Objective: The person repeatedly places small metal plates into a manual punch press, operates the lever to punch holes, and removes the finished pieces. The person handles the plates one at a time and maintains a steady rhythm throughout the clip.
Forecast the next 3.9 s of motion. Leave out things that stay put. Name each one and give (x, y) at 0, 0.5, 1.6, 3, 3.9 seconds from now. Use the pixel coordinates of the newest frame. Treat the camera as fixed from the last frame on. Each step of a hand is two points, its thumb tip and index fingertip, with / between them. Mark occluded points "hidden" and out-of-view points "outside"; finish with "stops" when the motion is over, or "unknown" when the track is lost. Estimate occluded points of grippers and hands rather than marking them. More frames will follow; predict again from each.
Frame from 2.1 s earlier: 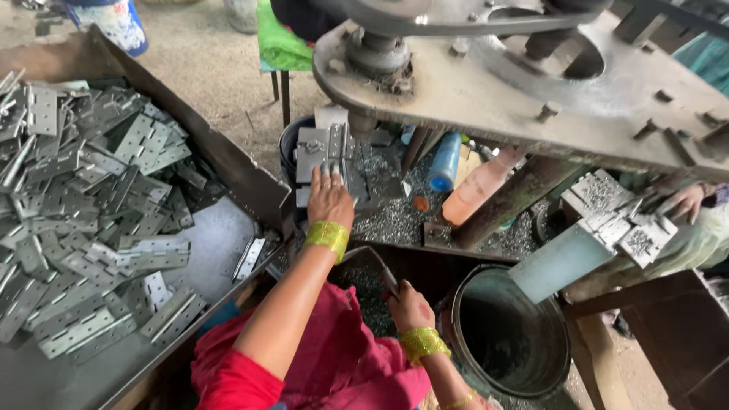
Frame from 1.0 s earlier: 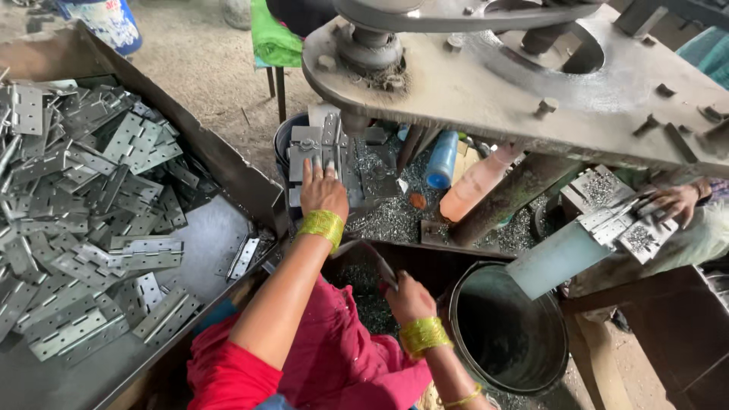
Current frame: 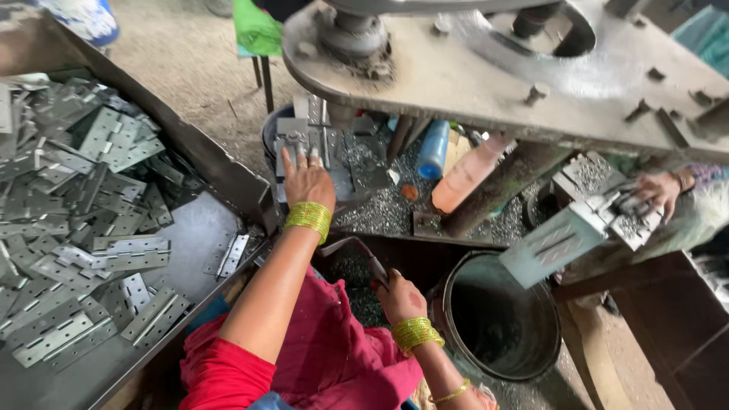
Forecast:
bent metal press lever: (367, 253) (366, 248) (366, 244) (360, 216) (360, 223)
perforated steel hinge: (322, 147) (322, 145) (323, 141) (333, 170) (328, 171)
left hand: (324, 174)/(317, 168) (326, 173)/(323, 164) (326, 165)/(319, 165) (349, 179)/(339, 163) (332, 183)/(322, 169)
right hand: (378, 282)/(387, 278) (375, 277)/(387, 275) (376, 275)/(387, 270) (372, 213)/(381, 208) (365, 240)/(376, 222)

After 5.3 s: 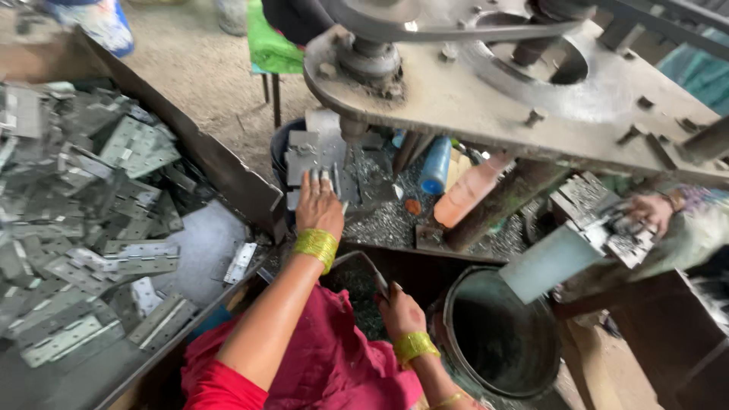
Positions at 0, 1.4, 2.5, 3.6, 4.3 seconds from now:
bent metal press lever: (369, 263) (369, 256) (370, 251) (370, 262) (362, 222)
perforated steel hinge: (334, 182) (332, 163) (332, 156) (331, 150) (330, 146)
left hand: (346, 199)/(326, 180) (330, 186)/(324, 178) (330, 180)/(324, 175) (332, 179)/(326, 172) (282, 254)/(283, 231)
right hand: (377, 299)/(389, 295) (378, 282)/(392, 279) (381, 280)/(392, 277) (377, 294)/(389, 292) (389, 232)/(393, 228)

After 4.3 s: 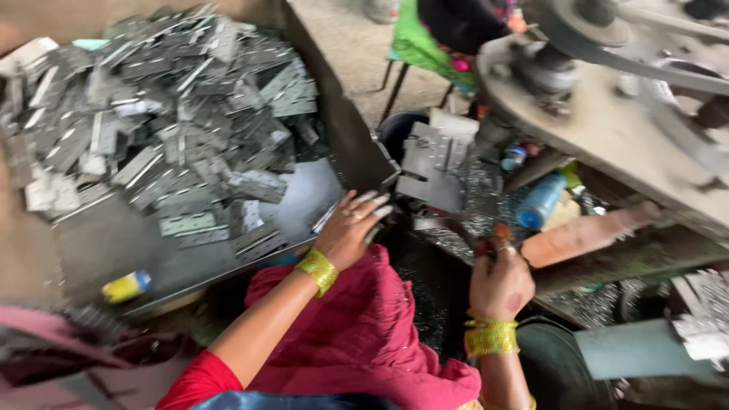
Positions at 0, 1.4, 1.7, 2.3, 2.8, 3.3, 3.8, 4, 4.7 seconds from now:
bent metal press lever: (458, 229) (458, 231) (461, 236) (447, 246) (443, 255) (442, 262) (441, 267) (447, 254) (440, 266)
perforated steel hinge: (257, 186) (350, 217) (438, 189) (439, 180) (438, 179) (440, 177) (443, 166) (444, 162) (447, 153)
left hand: (373, 229)/(382, 209) (344, 206)/(343, 202) (430, 194)/(429, 174) (438, 195)/(432, 182) (436, 201)/(427, 185) (437, 197)/(428, 187) (438, 189)/(431, 179) (438, 183)/(432, 174) (437, 175)/(433, 167)
right hand: (481, 247)/(487, 246) (481, 252)/(486, 249) (475, 255)/(481, 253) (452, 280)/(463, 265) (446, 287)/(457, 288) (442, 296)/(453, 295) (438, 301)/(451, 303) (444, 285)/(458, 289) (440, 298)/(450, 298)

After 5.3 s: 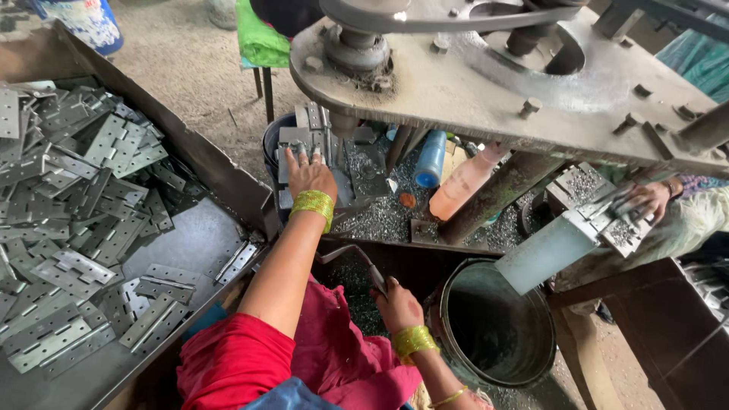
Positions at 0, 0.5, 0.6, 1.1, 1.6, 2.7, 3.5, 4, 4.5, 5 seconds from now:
bent metal press lever: (363, 257) (364, 258) (364, 260) (364, 255) (361, 238) stops
perforated steel hinge: (323, 149) (323, 148) (323, 148) (324, 148) (326, 172) (331, 188) (329, 186) (328, 182) stops
left hand: (326, 177)/(321, 172) (324, 176)/(319, 170) (323, 179)/(320, 174) (323, 174)/(319, 168) (330, 200)/(322, 188) (338, 206)/(325, 194) (333, 193)/(331, 171) (335, 198)/(321, 190) (330, 188)/(319, 175) (337, 192)/(317, 180)
right hand: (372, 286)/(385, 282) (373, 287)/(388, 277) (374, 294)/(387, 287) (376, 288)/(381, 285) (373, 256)/(384, 246) (368, 251)/(377, 245) (370, 251)/(379, 244) (370, 254)/(378, 242) (370, 262)/(380, 241) (370, 267)/(380, 245)

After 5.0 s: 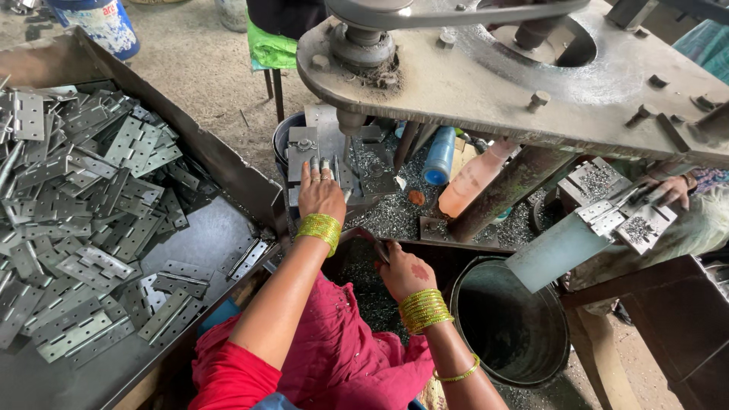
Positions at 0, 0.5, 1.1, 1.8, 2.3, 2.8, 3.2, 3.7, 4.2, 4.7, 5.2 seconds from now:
bent metal press lever: (369, 237) (371, 238) (374, 244) (375, 253) (374, 253) (375, 254) (373, 254) (371, 259) (371, 260) (375, 245) (355, 216)
perforated steel hinge: (335, 175) (336, 177) (335, 170) (333, 167) (334, 165) (335, 164) (332, 156) (332, 154) (332, 148) stops
perforated steel hinge: (169, 318) (169, 318) (169, 318) (169, 318) (169, 318) (169, 318) (169, 318) (169, 318) (169, 318) (169, 318) (155, 310)
left hand: (347, 190)/(327, 179) (343, 193)/(328, 176) (348, 188)/(331, 178) (338, 191)/(333, 187) (335, 188)/(333, 186) (332, 191)/(330, 189) (330, 188)/(329, 180) (330, 186)/(328, 179) (333, 172)/(328, 169) (304, 244)/(309, 219) (188, 303)/(168, 290)
right hand: (379, 264)/(390, 242) (381, 265)/(391, 244) (388, 276)/(394, 274) (382, 285)/(394, 282) (382, 288)/(395, 286) (383, 288)/(395, 287) (382, 285)/(394, 282) (379, 290)/(391, 288) (381, 291)/(390, 287) (395, 282)/(404, 279) (383, 209)/(394, 209)

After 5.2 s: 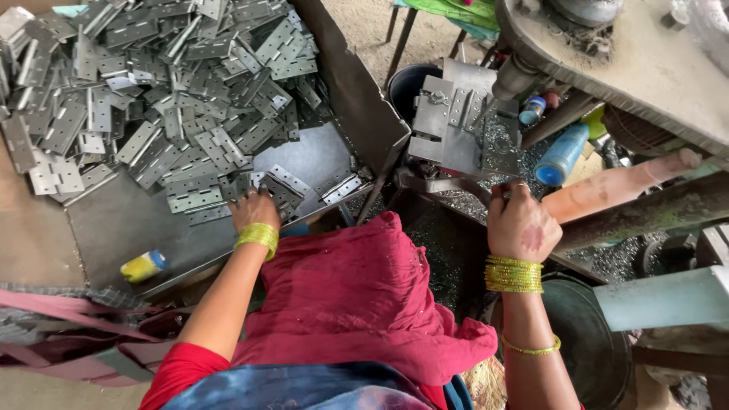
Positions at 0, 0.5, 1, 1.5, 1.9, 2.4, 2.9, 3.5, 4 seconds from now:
bent metal press lever: (465, 186) (465, 186) (461, 183) (472, 196) (469, 197) (462, 208) (463, 207) (457, 225) (454, 228)
perforated steel hinge: (255, 205) (267, 204) (370, 184) (460, 152) (462, 143) (462, 144) (462, 138) stops
left hand: (276, 210)/(263, 192) (276, 214)/(267, 192) (362, 184)/(363, 167) (454, 175)/(440, 157) (449, 161)/(444, 149) (451, 164)/(441, 154) (458, 158)/(443, 141) (458, 158)/(441, 139) (459, 157)/(442, 134)
right hand: (498, 189)/(509, 192) (491, 197)/(501, 198) (483, 192)/(495, 200) (480, 205)/(489, 209) (473, 225)/(486, 221) (473, 243)/(482, 237) (461, 238)/(482, 233) (455, 261)/(466, 259) (452, 264)/(465, 264)

